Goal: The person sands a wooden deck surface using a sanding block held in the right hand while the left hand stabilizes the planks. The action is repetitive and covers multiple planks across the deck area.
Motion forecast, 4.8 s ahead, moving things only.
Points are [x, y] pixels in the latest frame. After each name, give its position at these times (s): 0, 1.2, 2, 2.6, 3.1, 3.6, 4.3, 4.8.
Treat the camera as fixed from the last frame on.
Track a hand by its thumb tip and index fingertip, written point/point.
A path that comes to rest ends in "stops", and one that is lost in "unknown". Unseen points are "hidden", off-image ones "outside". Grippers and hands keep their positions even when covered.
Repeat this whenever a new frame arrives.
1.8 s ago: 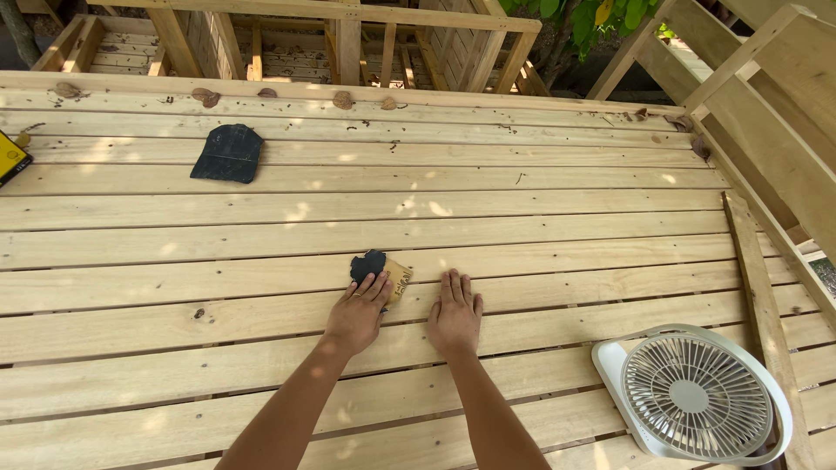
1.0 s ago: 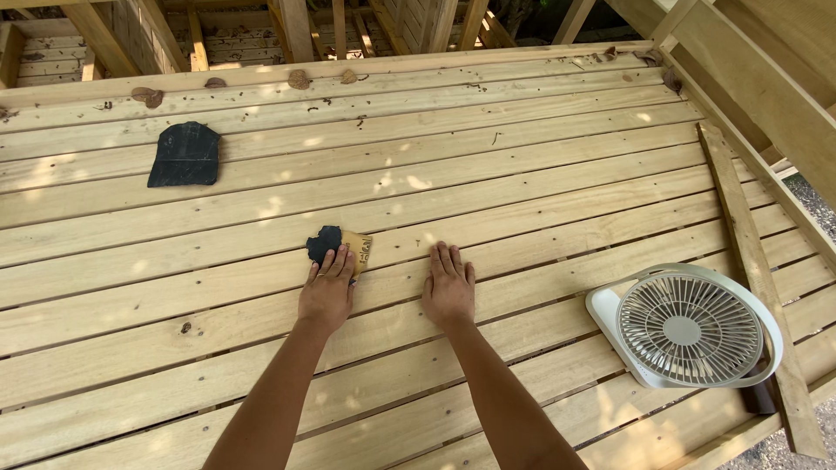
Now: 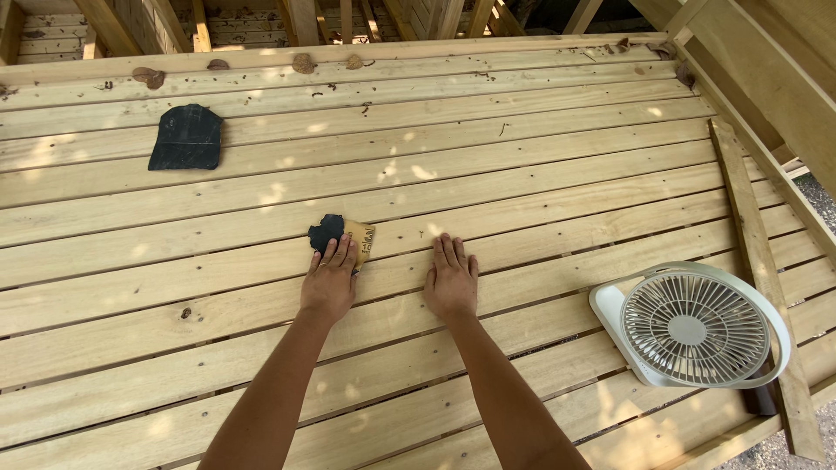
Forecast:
folded tan and black sandpaper: [341, 240] [339, 247] [371, 242] [411, 264] [352, 266] [304, 285] [249, 291] [177, 293]
left hand: [355, 272]/[353, 241] [369, 267]/[347, 235] [397, 265]/[387, 233] [433, 287]/[428, 255] [377, 290]/[369, 256] [334, 310]/[316, 277] [288, 314]/[266, 279] [224, 300]/[194, 274]
right hand: [435, 267]/[439, 238] [434, 255]/[439, 231] [425, 233]/[424, 232] [479, 278]/[480, 274] [430, 286]/[428, 271] [342, 286]/[351, 253] [360, 271]/[353, 245] [314, 284]/[328, 241]

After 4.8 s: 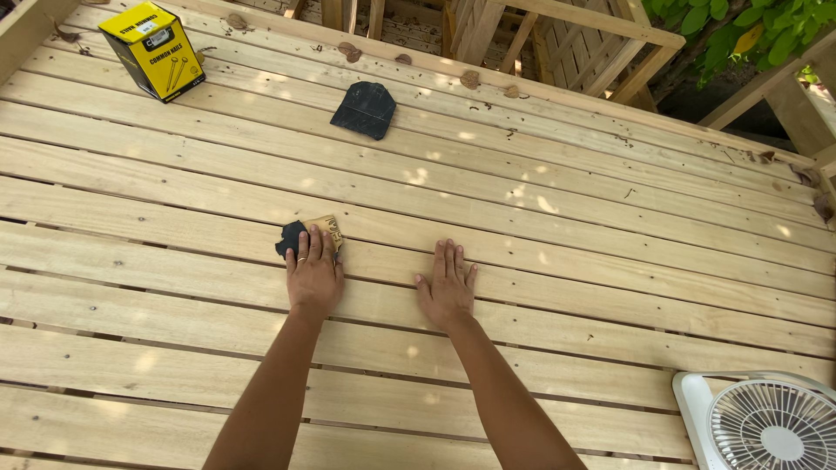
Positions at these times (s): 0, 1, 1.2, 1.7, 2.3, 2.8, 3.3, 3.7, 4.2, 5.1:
folded tan and black sandpaper: [310, 239] [266, 252] [320, 274] [357, 276] [365, 273] [357, 277] [264, 266] [272, 266] [287, 260] [279, 247]
left hand: [342, 260]/[326, 229] [300, 262]/[282, 238] [348, 295]/[339, 265] [372, 298]/[368, 268] [386, 297]/[383, 267] [375, 313]/[375, 278] [284, 282]/[277, 298] [313, 274]/[286, 244] [313, 279]/[306, 246] [302, 258]/[279, 231]
right hand: [417, 275]/[441, 243] [403, 270]/[409, 246] stops

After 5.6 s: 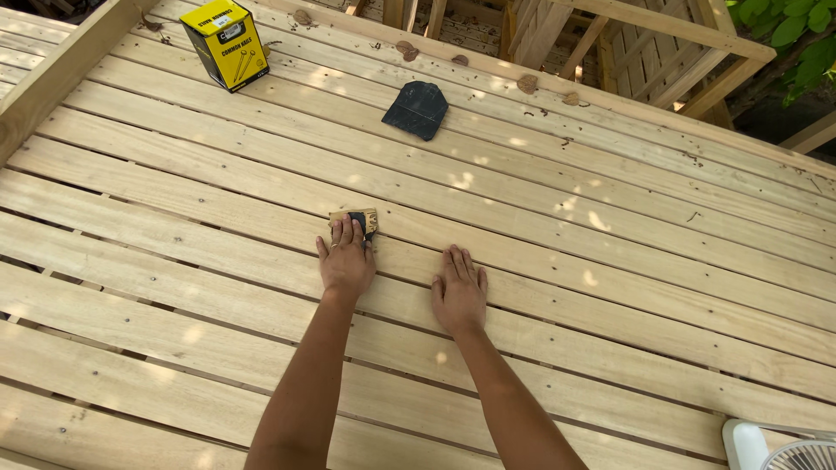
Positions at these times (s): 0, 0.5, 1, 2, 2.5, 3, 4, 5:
folded tan and black sandpaper: [354, 226] [375, 223] [398, 220] [370, 248] [373, 241] [423, 294] [432, 297] [391, 247]
left hand: [369, 242]/[354, 215] [390, 239]/[378, 212] [413, 234]/[402, 205] [384, 271]/[372, 239] [387, 262]/[375, 231] [428, 326]/[428, 287] [435, 330]/[434, 294] [405, 272]/[397, 242]
right hand: [439, 278]/[448, 251] [437, 278]/[448, 250] [437, 280]/[448, 252] [440, 278]/[448, 252] [443, 277]/[448, 252] [461, 280]/[458, 252] [489, 293]/[494, 266] [485, 294]/[491, 269]

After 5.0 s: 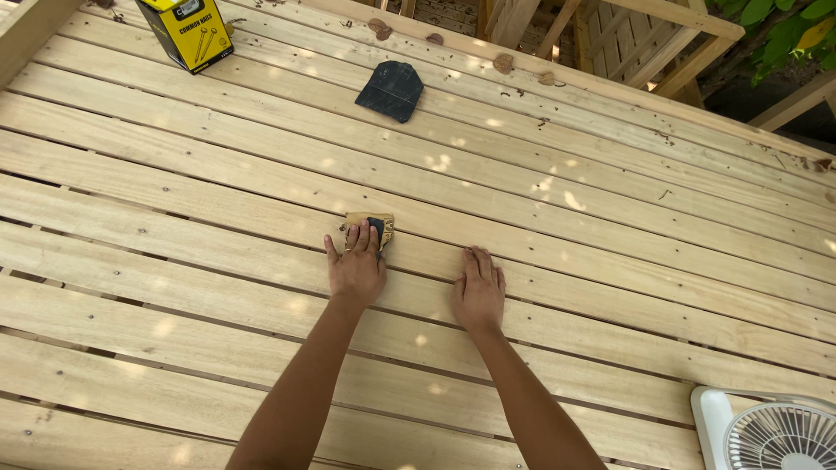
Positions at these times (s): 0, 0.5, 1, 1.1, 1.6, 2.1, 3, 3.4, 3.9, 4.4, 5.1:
folded tan and black sandpaper: [368, 231] [313, 238] [371, 259] [288, 240] [398, 292] [419, 256] [393, 210] [305, 194] [324, 200] [423, 248] [318, 260]
left hand: [383, 256]/[374, 226] [336, 264]/[321, 234] [376, 292]/[372, 256] [303, 269]/[290, 237] [396, 324]/[396, 288] [426, 282]/[421, 248] [404, 227]/[397, 201] [326, 207]/[308, 185] [340, 216]/[328, 193] [430, 270]/[425, 243] [332, 286]/[320, 255]
right hand: [464, 276]/[469, 251] [472, 270]/[478, 248] [489, 270]/[495, 250] [482, 269]/[489, 249] [474, 270]/[481, 251] [449, 276]/[458, 248] stops

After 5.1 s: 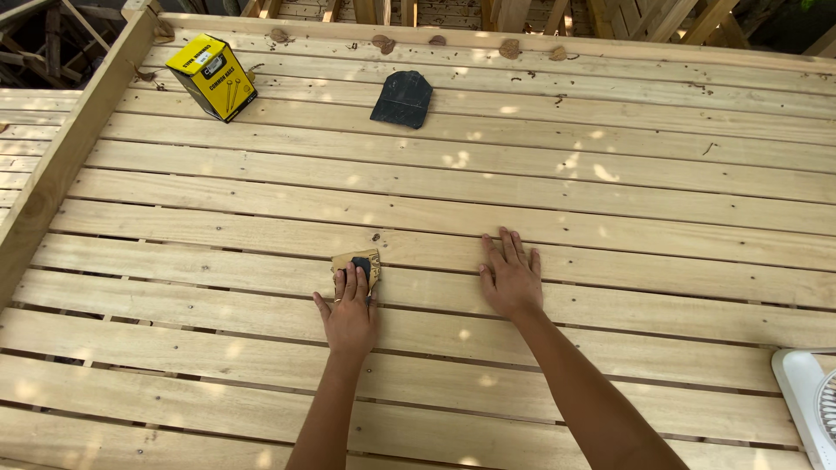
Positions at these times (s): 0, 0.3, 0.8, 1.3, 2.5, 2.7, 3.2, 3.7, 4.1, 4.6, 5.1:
folded tan and black sandpaper: [357, 269] [299, 267] [318, 263] [300, 247] [397, 247] [367, 231] [379, 233] [412, 241] [370, 225] [361, 219] [404, 250]
left hand: [373, 292]/[357, 264] [319, 282]/[301, 262] [338, 285]/[321, 264] [322, 264]/[302, 242] [402, 272]/[398, 243] [383, 248]/[370, 222] [388, 251]/[381, 224] [417, 261]/[413, 233] [383, 241]/[370, 215] [375, 233]/[362, 209] [406, 268]/[403, 245]

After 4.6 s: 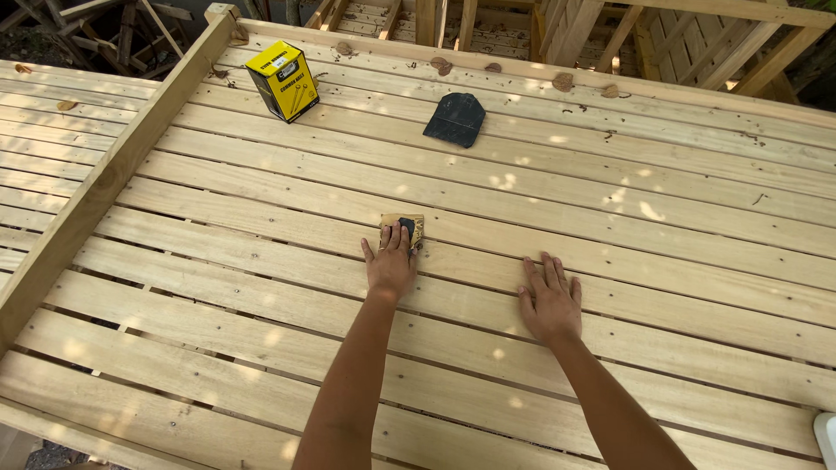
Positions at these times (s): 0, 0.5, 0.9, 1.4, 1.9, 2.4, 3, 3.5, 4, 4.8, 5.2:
folded tan and black sandpaper: [402, 231] [440, 267] [439, 278] [414, 291] [451, 284] [484, 314] [465, 280] [459, 279] [471, 249] [533, 272] [499, 253]
left hand: [415, 246]/[404, 221] [441, 285]/[439, 261] [442, 310]/[441, 272] [407, 315]/[411, 279] [452, 313]/[455, 280] [483, 344]/[480, 309] [448, 278]/[444, 269] [378, 279]/[378, 263] [386, 244]/[382, 216] [394, 250]/[388, 223] [389, 237]/[384, 213]
right hand: [523, 288]/[529, 258] [521, 287]/[528, 256] [521, 288]/[527, 258] [521, 290]/[527, 259] [520, 290]/[527, 259] [512, 284]/[521, 252] [483, 263]/[471, 277] [435, 299]/[428, 269] [445, 262]/[447, 237] [503, 264]/[516, 245] [473, 253]/[476, 233]

